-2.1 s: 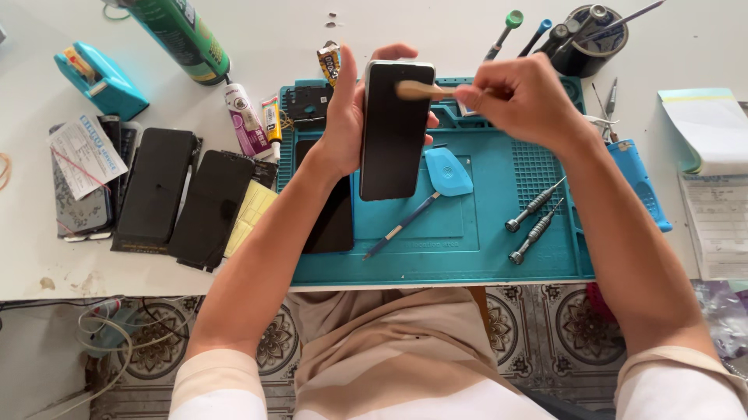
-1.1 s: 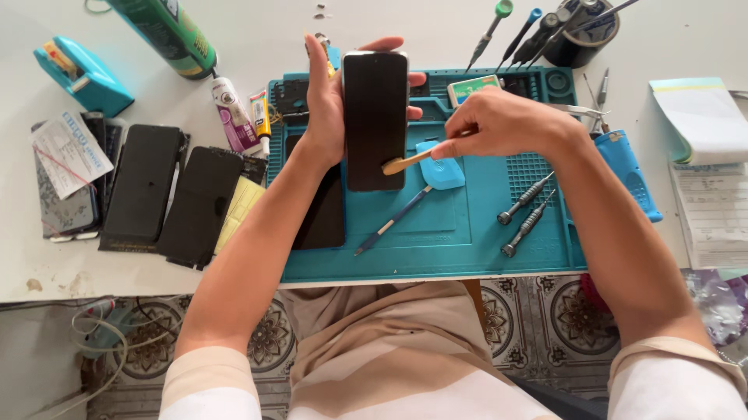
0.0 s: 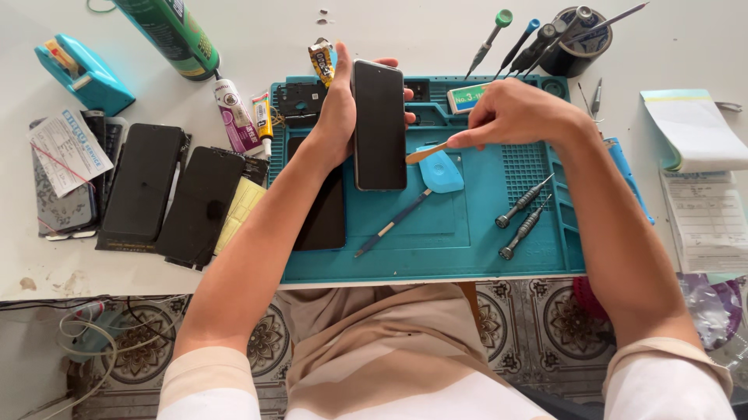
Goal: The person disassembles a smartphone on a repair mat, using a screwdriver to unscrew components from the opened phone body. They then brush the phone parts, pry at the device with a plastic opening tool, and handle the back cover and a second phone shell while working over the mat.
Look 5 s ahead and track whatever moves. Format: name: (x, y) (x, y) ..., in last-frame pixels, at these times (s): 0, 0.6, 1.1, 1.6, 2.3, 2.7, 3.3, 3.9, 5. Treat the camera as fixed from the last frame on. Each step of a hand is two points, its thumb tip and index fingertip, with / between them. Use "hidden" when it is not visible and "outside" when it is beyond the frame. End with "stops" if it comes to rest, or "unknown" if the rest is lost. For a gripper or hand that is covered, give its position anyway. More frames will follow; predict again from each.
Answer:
wooden toothbrush: (451, 144) (457, 142) (457, 142) (457, 142) (457, 142) (457, 142) (457, 142) (459, 128) (461, 163)
thin dark blue spudger: (392, 224) (389, 224) (441, 87) (426, 113) (426, 107) (425, 108) (434, 102) (482, 109) (463, 75)
right hand: (456, 151)/(483, 145) (403, 225)/(398, 212) (431, 108)/(425, 104) (422, 125)/(420, 118) (420, 123)/(417, 116) (419, 124)/(415, 117) (434, 110)/(425, 108) (464, 131)/(462, 123) (452, 63)/(429, 90)

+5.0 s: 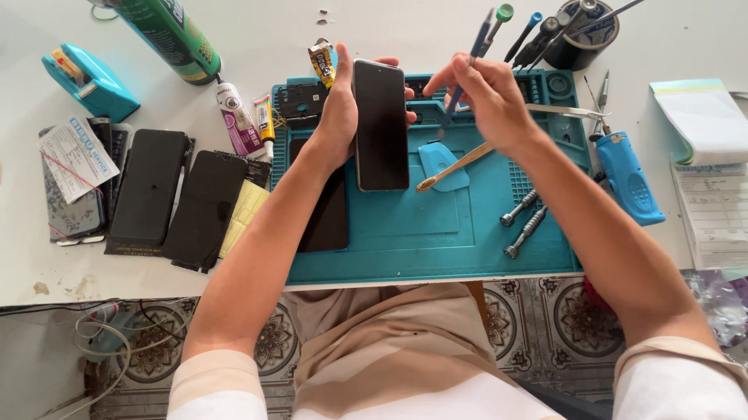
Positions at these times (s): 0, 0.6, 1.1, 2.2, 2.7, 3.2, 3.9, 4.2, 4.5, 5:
black phone with silver frame: (381, 126) (380, 126) (381, 126) (381, 126) (382, 126) (390, 126) (244, 83) (202, 84) (198, 83) (287, 123)
black phone with blue frame: (327, 207) (327, 207) (327, 207) (327, 207) (327, 207) (327, 207) (327, 207) (327, 207) (340, 194) (419, 133)
wooden toothbrush: (465, 161) (465, 161) (465, 161) (465, 161) (465, 161) (451, 146) (405, 159) (433, 168) stops
thin dark blue spudger: (465, 72) (427, 99) (455, 71) (454, 74) (460, 94) (454, 128) (415, 149) (351, 161) (370, 130) (483, 58)
left hand: (336, 35)/(404, 56) (339, 33)/(404, 55) (338, 35)/(404, 57) (339, 33)/(405, 55) (340, 32)/(408, 54) (337, 37)/(402, 56) outside outside outside (325, 21)/(334, 37)
right hand: (453, 61)/(431, 88) (420, 96)/(413, 97) (443, 59)/(435, 70) (437, 60)/(428, 68) (458, 107)/(458, 119) (461, 150)/(462, 148) (393, 185)/(393, 132) (340, 201)/(342, 129) (366, 175)/(386, 148) (451, 68)/(445, 91)

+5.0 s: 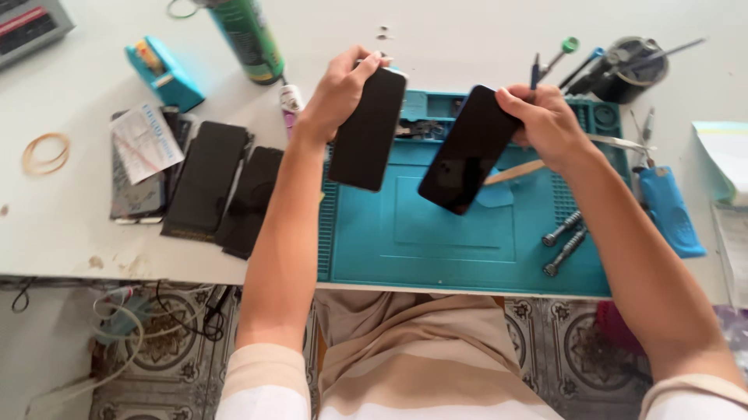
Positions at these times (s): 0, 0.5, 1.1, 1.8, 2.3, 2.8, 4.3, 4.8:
black phone with silver frame: (368, 128) (364, 175) (369, 211) stops
black phone with blue frame: (470, 149) (462, 150) (468, 134) (455, 127) (422, 76) (437, 121) (432, 120) (434, 127)
wooden toothbrush: (519, 170) (519, 170) (519, 170) (519, 170) (510, 195) (511, 99) (479, 159) (476, 157)
thin dark blue spudger: (534, 84) (519, 91) (537, 90) (535, 88) (493, 175) (501, 99) (460, 152) (458, 152)
left hand: (391, 37)/(396, 51) (398, 94)/(364, 113) (384, 111)/(354, 122) (434, 103)/(480, 114) (352, 32)/(438, 41) (383, 35)/(475, 75) (372, 31)/(465, 74) (385, 36)/(463, 90)
right hand: (501, 91)/(492, 112) (491, 94)/(482, 117) (504, 87)/(495, 109) (506, 87)/(500, 92) (486, 207)/(488, 197) (493, 104)/(497, 107) (457, 158)/(445, 153) (458, 159)/(446, 153)

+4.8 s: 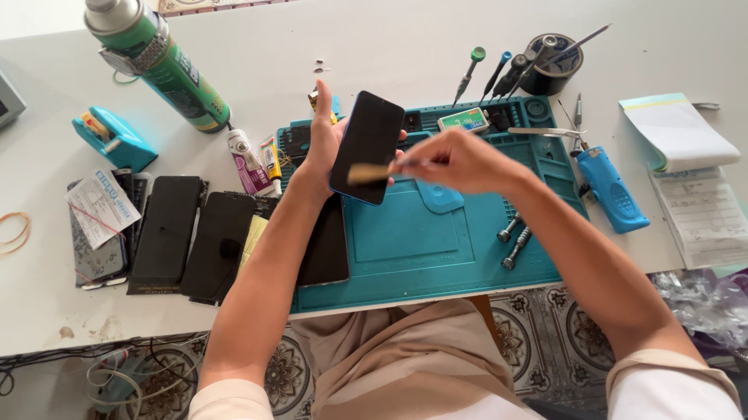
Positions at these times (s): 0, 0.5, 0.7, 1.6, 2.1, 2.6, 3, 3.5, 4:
black phone with blue frame: (368, 147) (349, 128) (336, 124) (348, 129) (334, 128) (365, 136) (367, 137) (371, 138) (396, 151)
wooden toothbrush: (400, 170) (407, 182) (436, 154) (405, 169) stops
thin dark blue spudger: (409, 163) (433, 167) (445, 143) (420, 152) (412, 165) (412, 165) hidden hidden hidden
light blue plastic pry pick: (439, 195) (439, 195) (439, 195) (439, 195) (439, 195) (439, 195) (444, 160) (455, 145) (452, 157)
left hand: (314, 71)/(402, 106) (276, 74)/(360, 67) (278, 74)/(337, 51) (328, 80)/(346, 67) (308, 70)/(350, 79) (359, 76)/(394, 95) (361, 82)/(393, 101) (368, 80)/(396, 106) (390, 101)/(406, 109)
right hand: (410, 169)/(398, 166) (419, 184)/(412, 180) (430, 156)/(438, 157) (416, 159)/(413, 152) (434, 196)/(445, 169) (441, 207)/(433, 172) (458, 171)/(443, 154) (455, 145)/(453, 129) (450, 141)/(452, 128)

